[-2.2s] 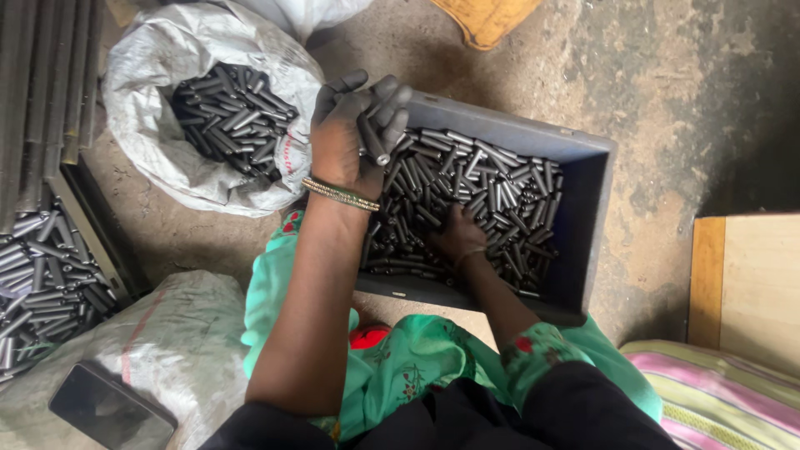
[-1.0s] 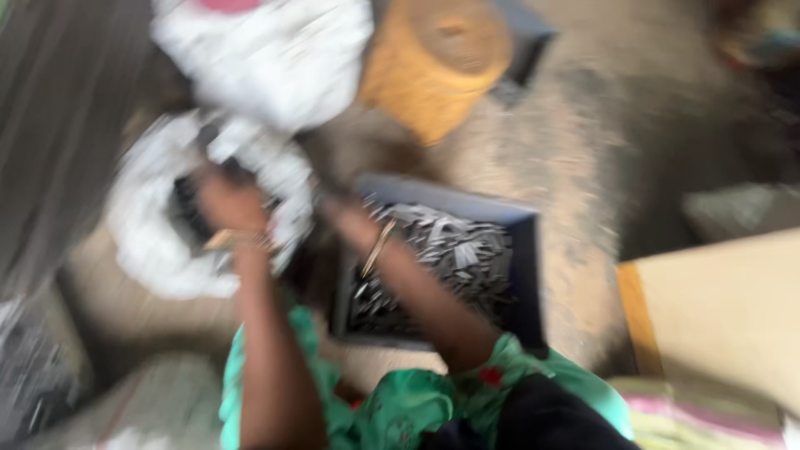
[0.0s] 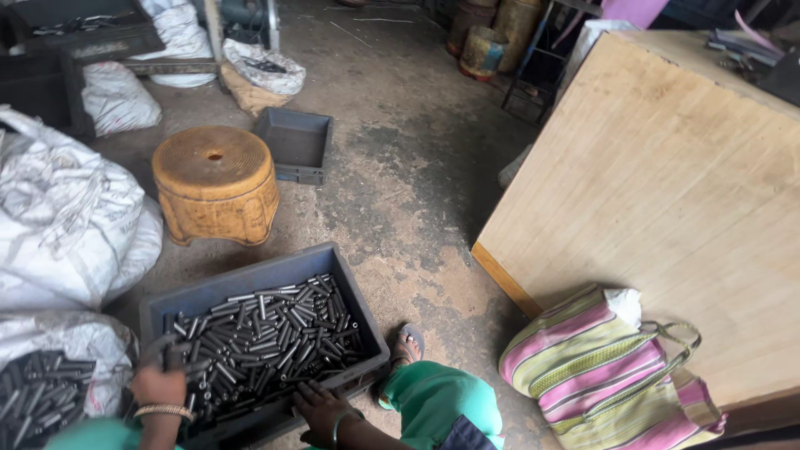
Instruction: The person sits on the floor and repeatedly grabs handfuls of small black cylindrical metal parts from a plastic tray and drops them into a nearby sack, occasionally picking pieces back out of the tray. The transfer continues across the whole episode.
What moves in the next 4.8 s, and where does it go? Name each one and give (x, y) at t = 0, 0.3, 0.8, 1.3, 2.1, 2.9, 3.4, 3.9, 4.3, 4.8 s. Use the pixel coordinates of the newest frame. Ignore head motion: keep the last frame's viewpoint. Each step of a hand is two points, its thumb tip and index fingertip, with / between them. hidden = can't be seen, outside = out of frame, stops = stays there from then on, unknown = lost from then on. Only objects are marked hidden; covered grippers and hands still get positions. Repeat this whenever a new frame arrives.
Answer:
handful of metal cylinders: (171, 356) (199, 354) (251, 378) (250, 396) (290, 318) (256, 346) (263, 340) (256, 342) (292, 334) (228, 308)
handful of metal cylinders: hidden hidden hidden hidden hidden hidden hidden (341, 342) (315, 347) hidden
left hand: (174, 333)/(169, 323) (207, 336)/(209, 322) (261, 369)/(265, 357) (257, 378)/(264, 363) (282, 327)/(286, 310) (249, 356)/(254, 334) (270, 331)/(269, 324) (264, 333)/(264, 328) (289, 309)/(304, 316) (234, 298)/(235, 296)
right hand: (299, 441)/(289, 393) (318, 429)/(314, 382) (341, 434)/(335, 394) (336, 448)/(332, 416) (302, 398)/(304, 366) (347, 421)/(326, 400) (342, 394)/(330, 386) (357, 314)/(330, 325) (321, 322)/(298, 337) (351, 362)/(344, 356)

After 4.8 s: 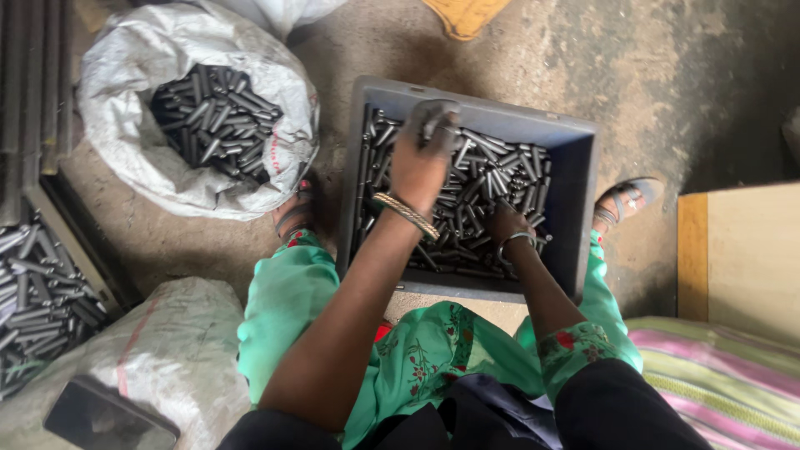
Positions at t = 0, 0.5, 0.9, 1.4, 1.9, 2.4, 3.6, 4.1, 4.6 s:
handful of metal cylinders: (438, 125) (394, 76) (312, 82) (446, 159) (470, 162) (476, 167) (489, 161) (257, 67) (313, 83)
left hand: (453, 119)/(448, 111) (430, 87)/(421, 55) (354, 81)/(296, 53) (467, 178)/(455, 136) (477, 177)/(476, 133) (488, 173)/(481, 136) (484, 125)/(485, 132) (279, 46)/(260, 26) (319, 57)/(311, 45)
right hand: (485, 224)/(479, 212) (435, 146)/(436, 136) (435, 134)/(463, 96) (429, 208)/(489, 190) (422, 217)/(470, 200) (413, 245)/(431, 222) (576, 161)/(512, 140) (414, 42)/(355, 63) (465, 166)/(478, 157)

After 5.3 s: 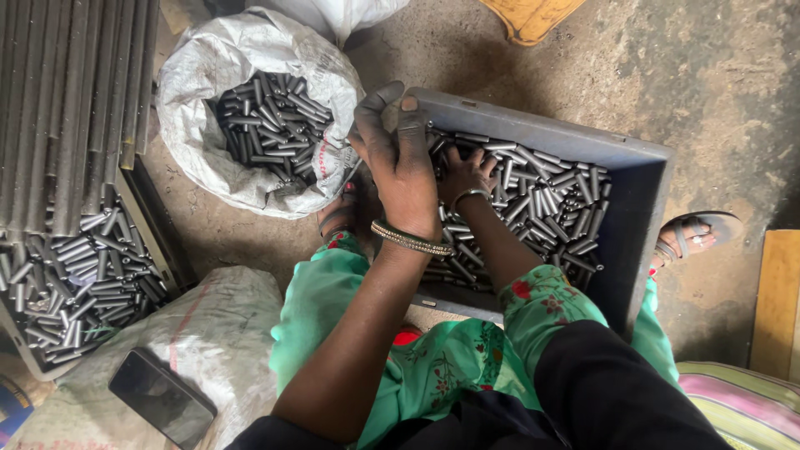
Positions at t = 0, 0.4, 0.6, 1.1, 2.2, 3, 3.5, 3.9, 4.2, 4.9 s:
handful of metal cylinders: (391, 119) (426, 125) (439, 127) (494, 161) (505, 147) (268, 87) hidden hidden hidden hidden
handful of metal cylinders: hidden hidden hidden (522, 221) (591, 212) (380, 34) hidden hidden hidden hidden
left hand: (409, 110)/(395, 97) (447, 117)/(427, 100) (459, 107)/(437, 87) (513, 158)/(484, 152) (507, 136)/(511, 128) (262, 54)/(264, 46) (505, 131)/(497, 151) (479, 166)/(472, 154) (479, 176)/(472, 158) (515, 167)/(503, 160)
right hand: (428, 178)/(448, 147) (429, 175)/(446, 154) (425, 170)/(442, 150) (517, 207)/(516, 190) (633, 189)/(599, 171) (343, 27)/(357, 36) (523, 178)/(542, 165) (461, 167)/(494, 153) (460, 183)/(486, 155) (538, 228)/(540, 195)

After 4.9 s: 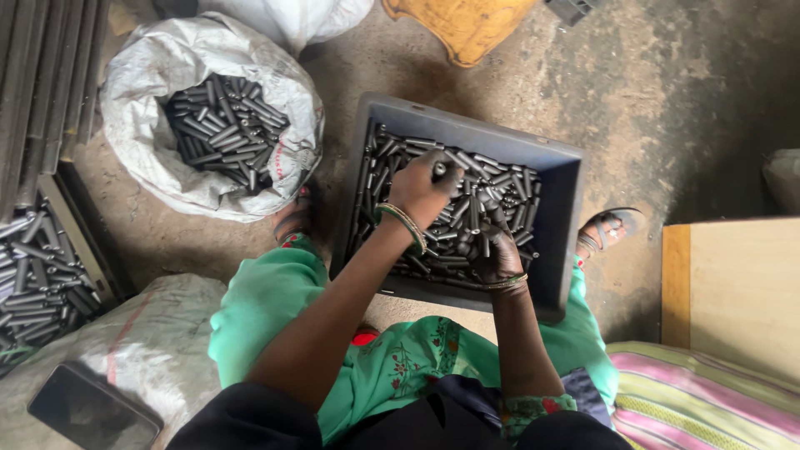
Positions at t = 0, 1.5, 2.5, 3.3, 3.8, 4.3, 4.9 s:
handful of metal cylinders: (481, 228) (306, 87) (387, 126) (438, 139) hidden hidden hidden
handful of metal cylinders: hidden hidden hidden (469, 251) (506, 206) (459, 171) (330, 115)
left hand: (459, 172)/(448, 166) (342, 69)/(310, 54) (403, 123)/(386, 81) (460, 128)/(443, 100) (485, 153)/(497, 188) (413, 125)/(467, 125) (269, 79)/(318, 99)
right hand: (482, 228)/(482, 199) (417, 115)/(426, 80) (398, 255)/(410, 208) (470, 224)/(460, 226) (543, 171)/(500, 167) (480, 202)/(485, 196) (445, 175)/(447, 173)

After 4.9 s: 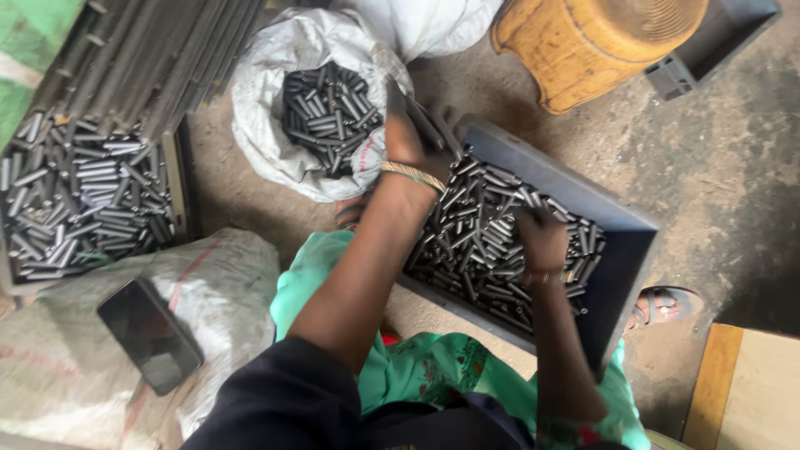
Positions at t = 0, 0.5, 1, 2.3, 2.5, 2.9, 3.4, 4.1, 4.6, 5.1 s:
handful of metal cylinders: hidden hidden hidden hidden (506, 283) (533, 287) (548, 278) hidden hidden hidden
handful of metal cylinders: hidden hidden hidden hidden (442, 218) (485, 223) (523, 202) (465, 100) (502, 131) (553, 236)
left hand: (387, 82)/(420, 110) (453, 108)/(452, 99) (468, 273)/(461, 218) (436, 262)/(442, 231) (446, 254)/(446, 226) (506, 215)/(495, 218) (536, 174)/(546, 183) (453, 60)/(484, 46) (480, 85)/(532, 74) (568, 209)/(597, 218)
right hand: (514, 210)/(515, 208) (511, 228)/(527, 211) (452, 259)/(483, 222) (453, 284)/(476, 268) (483, 277)/(493, 273) (580, 282)/(549, 263) (617, 294)/(570, 260) (510, 106)/(459, 96) (533, 232)/(523, 226) (630, 210)/(594, 186)

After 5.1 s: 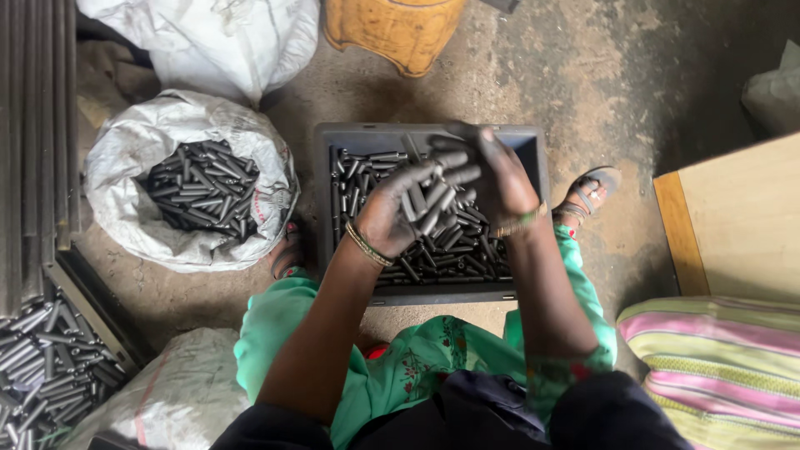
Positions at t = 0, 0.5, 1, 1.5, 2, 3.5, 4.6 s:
handful of metal cylinders: (431, 194) (383, 166) hidden hidden hidden hidden hidden
handful of metal cylinders: hidden hidden hidden hidden (417, 226) (442, 228) (216, 137)
left hand: (425, 165)/(460, 158) (365, 129)/(391, 136) (320, 101)/(311, 103) (418, 172)/(411, 187) (399, 175)/(383, 180) (423, 156)/(414, 154) (172, 126)/(177, 115)
right hand: (483, 136)/(450, 130) (493, 91)/(493, 82) (446, 142)/(450, 125) (417, 231)/(431, 201) (391, 252)/(407, 224) (430, 218)/(429, 212) (312, 114)/(309, 115)

